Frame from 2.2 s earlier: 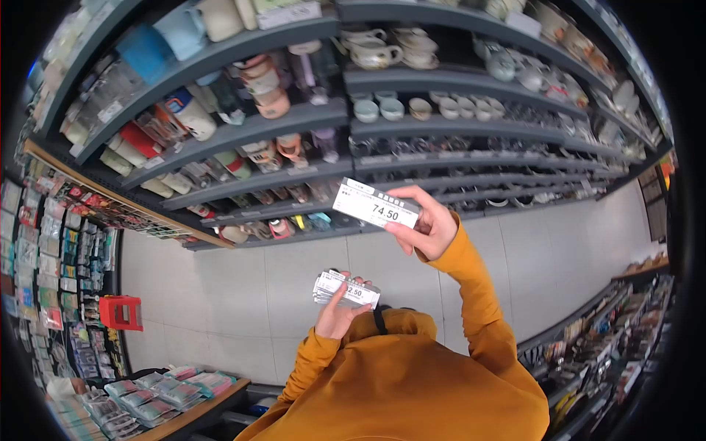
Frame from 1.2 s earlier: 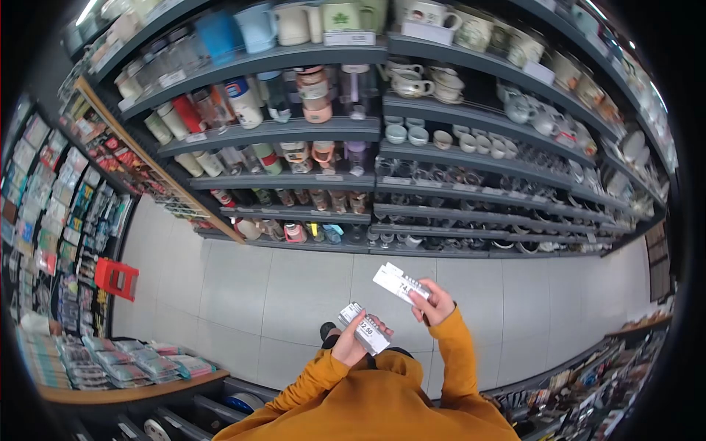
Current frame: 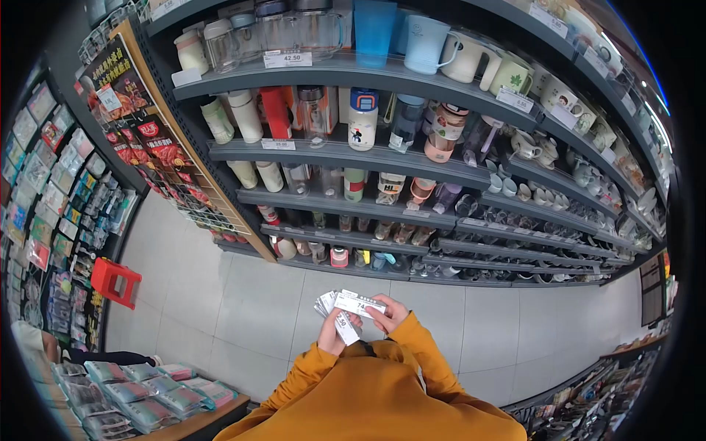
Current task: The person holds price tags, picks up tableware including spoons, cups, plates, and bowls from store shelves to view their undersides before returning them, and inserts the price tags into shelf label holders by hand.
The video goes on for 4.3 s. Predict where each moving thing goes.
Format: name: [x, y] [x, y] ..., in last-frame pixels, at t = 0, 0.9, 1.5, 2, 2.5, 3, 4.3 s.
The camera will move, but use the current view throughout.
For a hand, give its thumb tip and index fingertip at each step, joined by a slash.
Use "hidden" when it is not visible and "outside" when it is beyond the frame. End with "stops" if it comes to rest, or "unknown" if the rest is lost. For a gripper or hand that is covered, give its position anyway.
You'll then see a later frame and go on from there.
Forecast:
74.50 price tag: [360, 304] [362, 290] [383, 267] [383, 267] [379, 266] [369, 271] [382, 201]
stack of price tags: [338, 318] [334, 306] [344, 283] [346, 282] [346, 280] [341, 286] [360, 286]
32.50 price tag: [343, 323] [338, 310] [349, 289] [352, 289] [350, 286] [345, 291] [364, 284]
left hand: [340, 306]/[351, 313] [345, 291]/[347, 296] [356, 268]/[358, 278] [359, 266]/[361, 273] [356, 263]/[357, 274] [350, 273]/[349, 283] [359, 279]/[369, 271]
right hand: [368, 312]/[367, 307] [375, 291]/[380, 290] [398, 272]/[398, 268] [398, 273]/[398, 268] [394, 272]/[394, 268] [382, 277]/[383, 266] [392, 202]/[391, 201]

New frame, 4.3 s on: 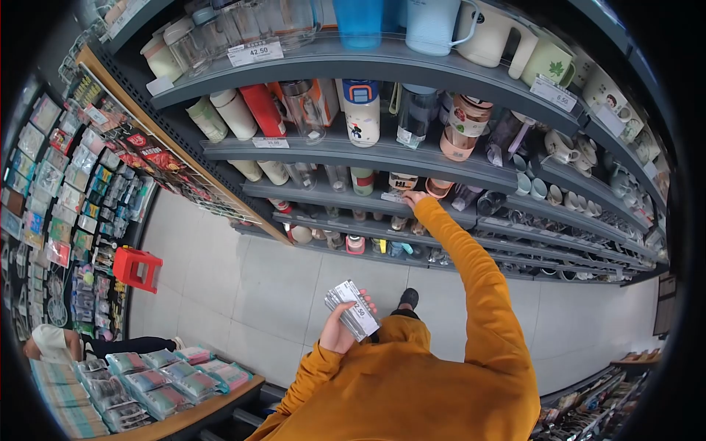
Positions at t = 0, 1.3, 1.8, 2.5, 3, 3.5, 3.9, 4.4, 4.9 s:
stack of price tags: [352, 310] [424, 376] [482, 408] [476, 425] [475, 430] [453, 423] [379, 414] [314, 412] [304, 365]
32.50 price tag: [357, 308] [435, 375] [512, 386] [586, 394] [536, 396] [474, 409] [402, 402] [332, 383] [315, 305]
14.50 price tag: hidden hidden [485, 409] [479, 425] [478, 429] [458, 426] [386, 419] [317, 410] [306, 362]
left hand: [351, 304]/[364, 292] [436, 375]/[436, 366] [493, 401]/[492, 396] [487, 419]/[487, 415] [486, 421]/[486, 417] [471, 416]/[468, 413] [395, 408]/[394, 402] [311, 408]/[316, 397] [300, 360]/[307, 346]
right hand: [404, 199]/[404, 197] [439, 384]/[441, 385] [518, 395]/[513, 396] [590, 400]/[593, 390] [548, 399]/[543, 394] [486, 408]/[479, 401] [406, 407]/[404, 399] [337, 386]/[333, 378] [321, 307]/[312, 298]

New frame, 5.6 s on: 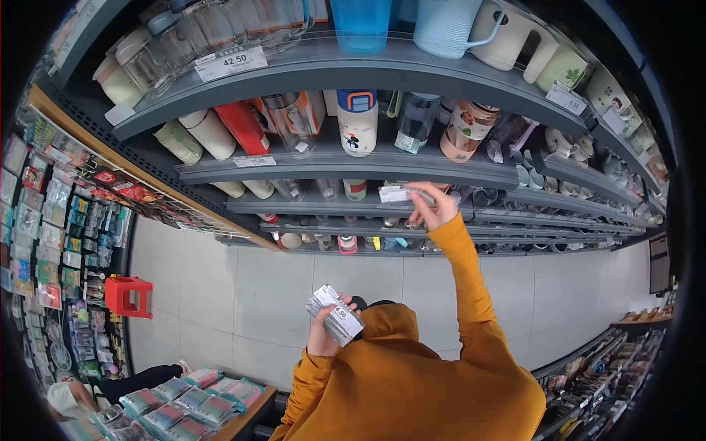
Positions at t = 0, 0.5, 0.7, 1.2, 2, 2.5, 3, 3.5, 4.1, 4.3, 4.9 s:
stack of price tags: [335, 315] [327, 309] [326, 311] [326, 307] [337, 303] [339, 301] [339, 301] [320, 269] [303, 284] [285, 285] [223, 295]
32.50 price tag: [402, 193] [418, 144] [415, 151] [412, 148] [407, 150] [408, 154] [408, 160] stops
14.50 price tag: [339, 312] [331, 307] [329, 309] [329, 305] [342, 300] [343, 298] [345, 297] [331, 256] [322, 265] [306, 284] [257, 301]
left hand: [332, 307]/[340, 296] [324, 301]/[333, 291] [323, 302]/[331, 292] [323, 299]/[331, 290] [335, 295]/[346, 286] [338, 294]/[348, 284] [340, 293]/[347, 284] [329, 258]/[322, 242] [279, 276]/[294, 254] [261, 279]/[254, 258] [228, 288]/[207, 275]
right hand: [414, 197]/[407, 188] [440, 151]/[435, 144] [428, 152]/[424, 147] [428, 150]/[423, 147] [419, 151]/[420, 152] [420, 153]/[420, 151] [432, 161]/[432, 154] [359, 273]/[366, 264] [348, 278]/[350, 275] [332, 290]/[334, 286] [277, 310]/[275, 316]

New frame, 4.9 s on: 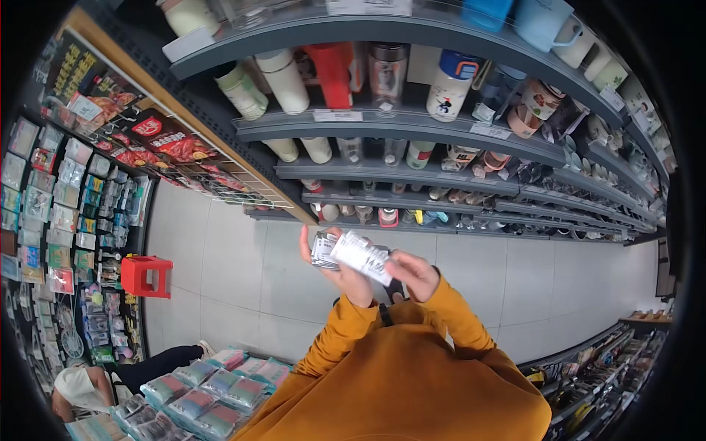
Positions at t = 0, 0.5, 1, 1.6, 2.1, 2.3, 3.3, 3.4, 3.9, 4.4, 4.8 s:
stack of price tags: [331, 251] [231, 285] [317, 320] [532, 370] [588, 365] [606, 348] [644, 327] [646, 325] [655, 303] [663, 287] hidden
14.50 price tag: [363, 258] [242, 302] [321, 333] [555, 374] [591, 376] [609, 358] [643, 334] [646, 332] [657, 309] [664, 291] hidden
left hand: [341, 241]/[307, 228] [231, 279]/[224, 261] [306, 329]/[320, 274] [538, 368]/[539, 366] [590, 371]/[587, 369] [608, 353]/[605, 354] [643, 335]/[644, 331] [646, 332]/[646, 328] [655, 312]/[656, 307] [663, 293]/[663, 289] unknown
right hand: [390, 266]/[384, 274] [257, 304]/[255, 312] [340, 335]/[337, 340] [558, 386]/[553, 384] [591, 384]/[593, 379] [608, 366]/[611, 359] [641, 341]/[644, 337] [644, 338]/[647, 334] [656, 316]/[658, 312] unknown

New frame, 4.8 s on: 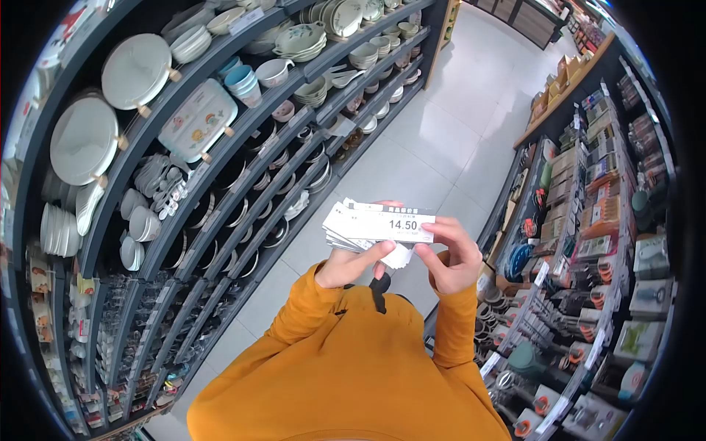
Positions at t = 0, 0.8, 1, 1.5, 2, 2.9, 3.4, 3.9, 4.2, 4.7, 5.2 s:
stack of price tags: [361, 234] [472, 99] [469, 71] [458, 44] [500, 53] [458, 7] outside outside outside outside outside
14.50 price tag: [394, 224] [488, 105] [483, 79] [465, 47] [505, 56] [460, 11] outside outside stops
left hand: [391, 242]/[393, 204] [490, 108]/[487, 95] [487, 79]/[483, 68] [474, 46]/[465, 38] [511, 57]/[503, 49] [463, 6]/[465, 9] outside outside outside outside outside
right hand: [417, 245]/[424, 225] [503, 112]/[507, 97] [497, 82]/[500, 70] [480, 49]/[479, 36] [517, 57]/[512, 50] [467, 7]/[462, 4] outside outside outside outside outside

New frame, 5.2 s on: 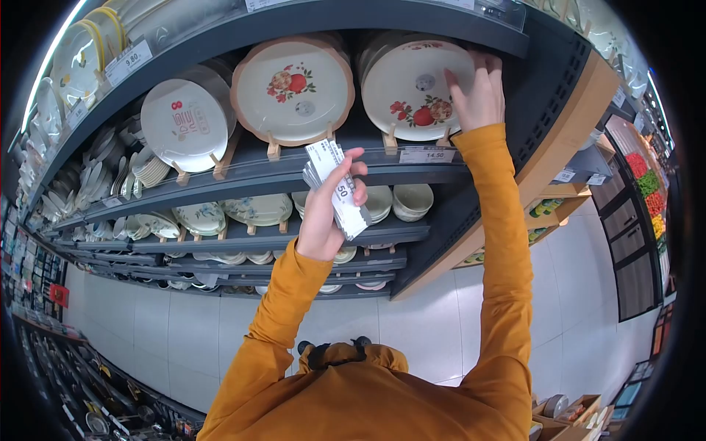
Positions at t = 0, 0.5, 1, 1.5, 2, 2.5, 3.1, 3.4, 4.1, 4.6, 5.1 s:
stack of price tags: [336, 189] [363, 178] [367, 200] [372, 203] [372, 204] [364, 218] [385, 326] [389, 329] [397, 343] [380, 324] [356, 152]
white pomegranate-pattern plate: [419, 90] [433, 118] [429, 165] [425, 172] [425, 172] [433, 161] [428, 101] [420, 90] [416, 87] stops
left hand: [346, 161]/[358, 153] [354, 137]/[381, 140] [374, 169]/[382, 170] [380, 182]/[389, 182] [379, 183]/[387, 182] [367, 191]/[378, 188] [396, 309]/[407, 306] [399, 311]/[407, 299] [406, 320]/[420, 316] [394, 310]/[405, 298] [374, 130]/[374, 126]
right hand: [452, 71]/[471, 51] [482, 125]/[478, 104] [473, 194]/[473, 178] [465, 207]/[462, 193] [462, 206]/[460, 193] [474, 181]/[472, 162] [467, 83]/[466, 66] [468, 67]/[468, 54] [447, 52]/[448, 42] [461, 48]/[466, 50] [481, 69]/[472, 75]

